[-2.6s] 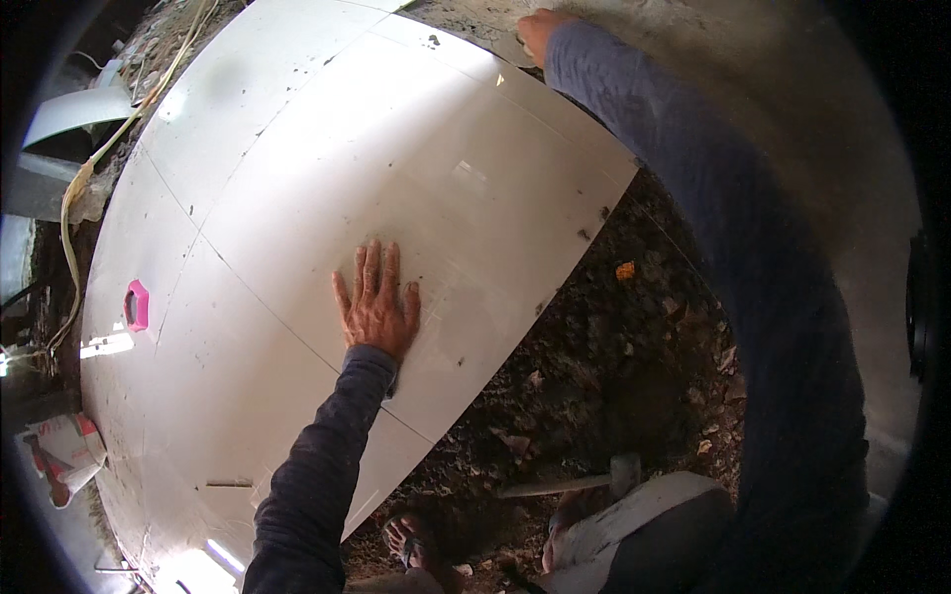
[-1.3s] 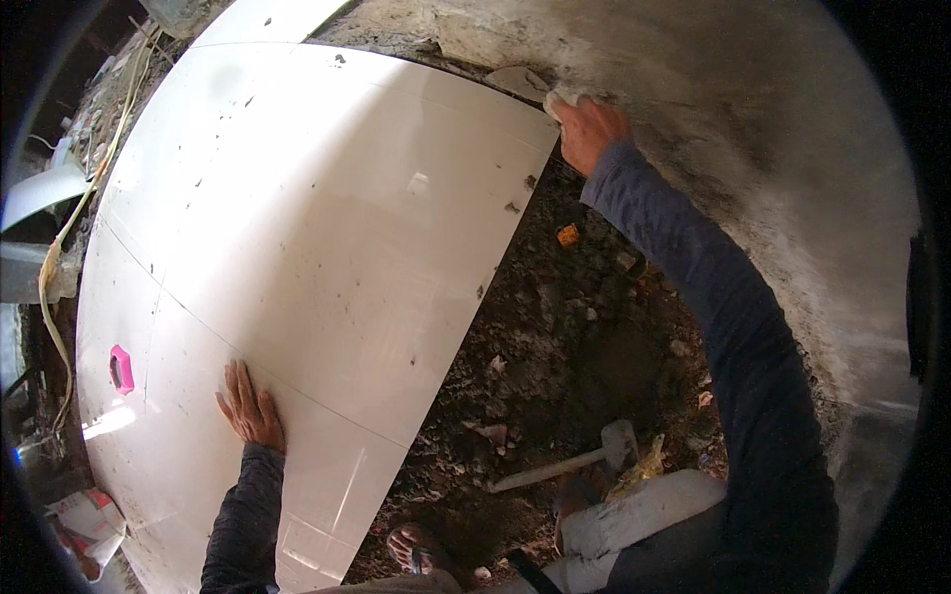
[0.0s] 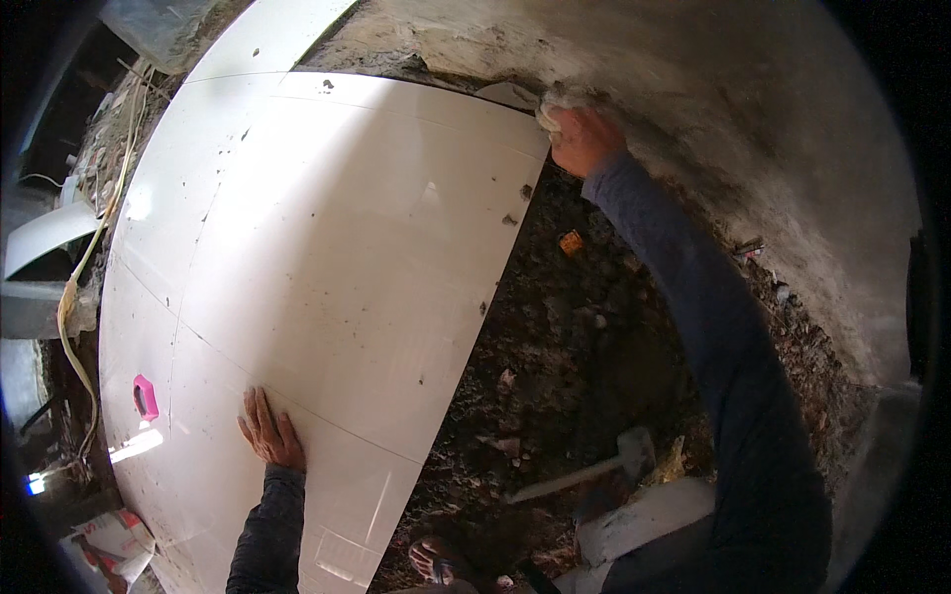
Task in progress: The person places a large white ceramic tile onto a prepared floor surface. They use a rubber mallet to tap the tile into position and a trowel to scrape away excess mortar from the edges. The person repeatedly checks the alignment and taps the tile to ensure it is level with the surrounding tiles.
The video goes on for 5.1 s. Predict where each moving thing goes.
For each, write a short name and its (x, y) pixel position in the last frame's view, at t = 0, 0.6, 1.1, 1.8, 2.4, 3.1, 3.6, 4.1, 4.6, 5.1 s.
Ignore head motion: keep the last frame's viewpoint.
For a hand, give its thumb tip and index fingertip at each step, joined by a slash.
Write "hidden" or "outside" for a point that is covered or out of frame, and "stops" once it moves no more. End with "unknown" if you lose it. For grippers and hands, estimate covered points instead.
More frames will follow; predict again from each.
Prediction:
metal trowel with wooden handle: (532, 104) (540, 102) (532, 84) (487, 91) (522, 93) (507, 88) (464, 78) (567, 126) (658, 200) (606, 266)
left hand: (280, 413)/(259, 390) (282, 411)/(261, 389) (278, 413)/(256, 391) (276, 416)/(255, 393) (281, 414)/(260, 390) (281, 414)/(257, 390) (277, 415)/(255, 391) (277, 408)/(257, 385) (279, 405)/(258, 385) (397, 129)/(366, 106)
right hand: (555, 139)/(550, 109) (563, 126)/(555, 107) (547, 119)/(546, 95) (504, 115)/(513, 117) (511, 80)/(526, 85) (534, 96)/(535, 84) (488, 83)/(489, 76) (589, 174)/(585, 151) (653, 266)/(675, 243) (616, 318)/(633, 296)

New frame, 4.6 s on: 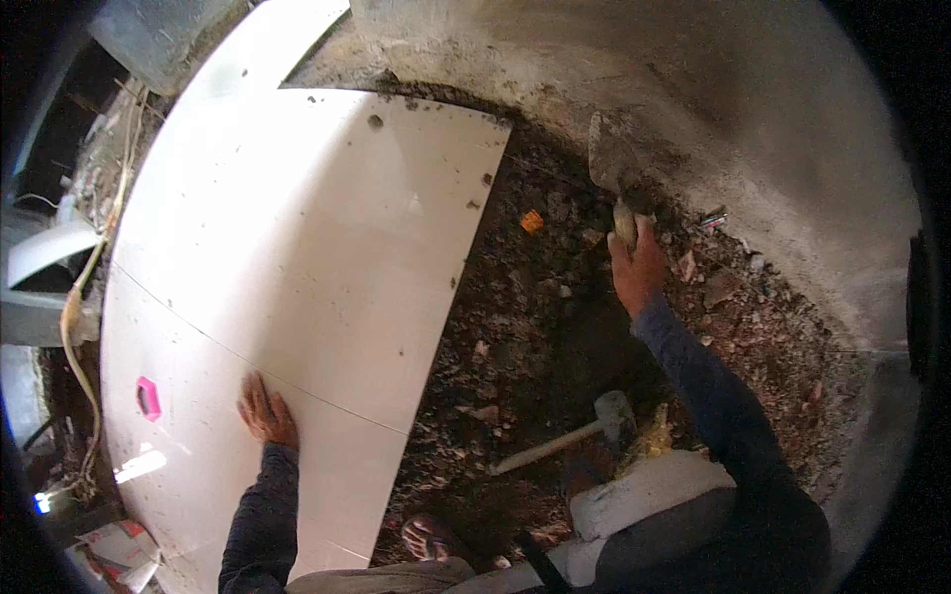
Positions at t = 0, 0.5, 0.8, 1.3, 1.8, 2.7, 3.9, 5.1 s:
metal trowel with wooden handle: (615, 178) (577, 248) (582, 255) (568, 251) (572, 253) (568, 254) (414, 96) (453, 82)
left hand: (276, 392)/(257, 374) (376, 136)/(348, 117) (423, 93)/(406, 87) (492, 122)/(457, 105) (530, 139)/(507, 129) (421, 119)/(413, 113) (248, 439)/(229, 438) (250, 439)/(230, 437)
right hand: (616, 240)/(637, 217) (590, 296)/(605, 274) (592, 305)/(605, 286) (588, 298)/(603, 281) (585, 297)/(596, 277) (585, 301)/(599, 283) (441, 114)/(435, 104) (472, 87)/(469, 72)

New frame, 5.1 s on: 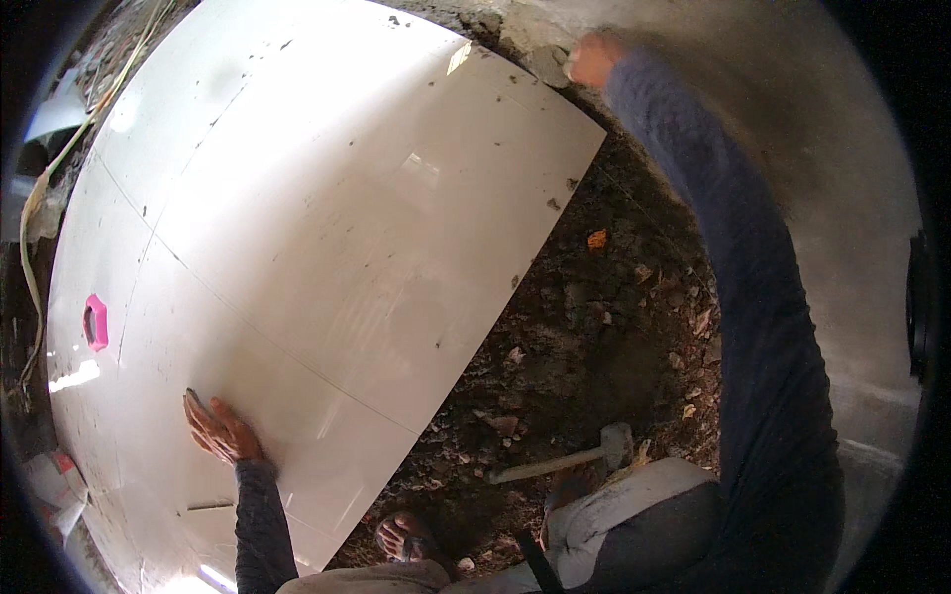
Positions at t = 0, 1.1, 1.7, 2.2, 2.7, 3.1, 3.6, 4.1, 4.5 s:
metal trowel with wooden handle: (559, 65) (565, 64) (545, 46) (593, 288) (589, 314) (585, 309) (594, 307) (619, 252) (627, 178)
left hand: (213, 401)/(187, 392) (221, 392)/(193, 381) (223, 391)/(194, 380) (441, 119)/(442, 90) (553, 113)/(534, 81) (541, 92)/(527, 68) (586, 125)/(574, 118) (531, 347)/(532, 320) (452, 581)/(436, 535)
right hand: (578, 80)/(578, 63) (582, 69)/(579, 57) (583, 74)/(591, 54) (596, 325)/(614, 306) (585, 335)/(600, 319) (588, 332)/(606, 317) (596, 328)/(612, 314) (621, 309)/(632, 291) (649, 195)/(630, 202)

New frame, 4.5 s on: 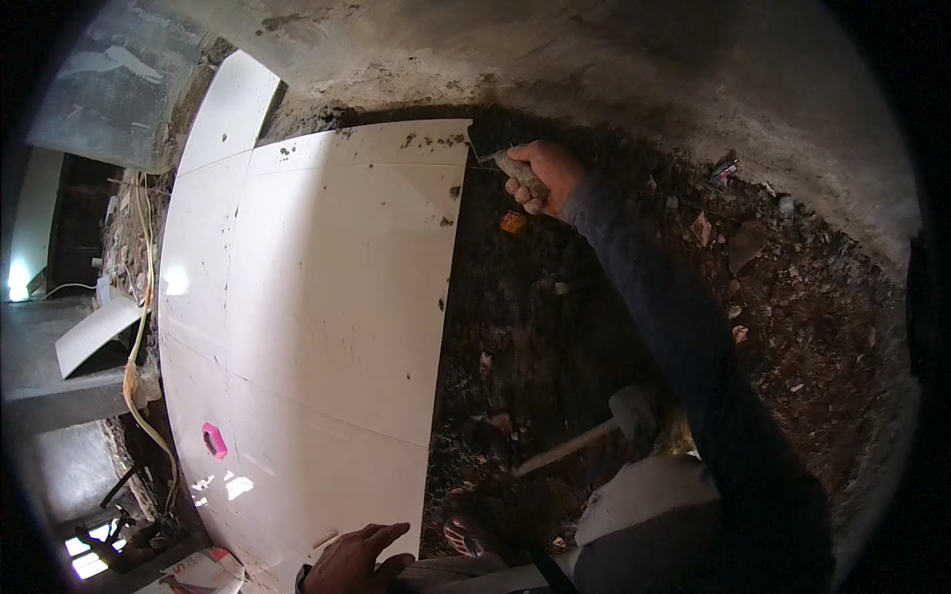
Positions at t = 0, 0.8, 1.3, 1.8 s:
metal trowel with wooden handle: (490, 154) (451, 250) (468, 381) (674, 361)
left hand: (409, 556)/(401, 521) outside/(403, 562) outside/(434, 564) outside/(502, 582)
right hand: (519, 154)/(514, 170) (493, 254)/(489, 250) (496, 372)/(491, 383) (698, 405)/(717, 356)

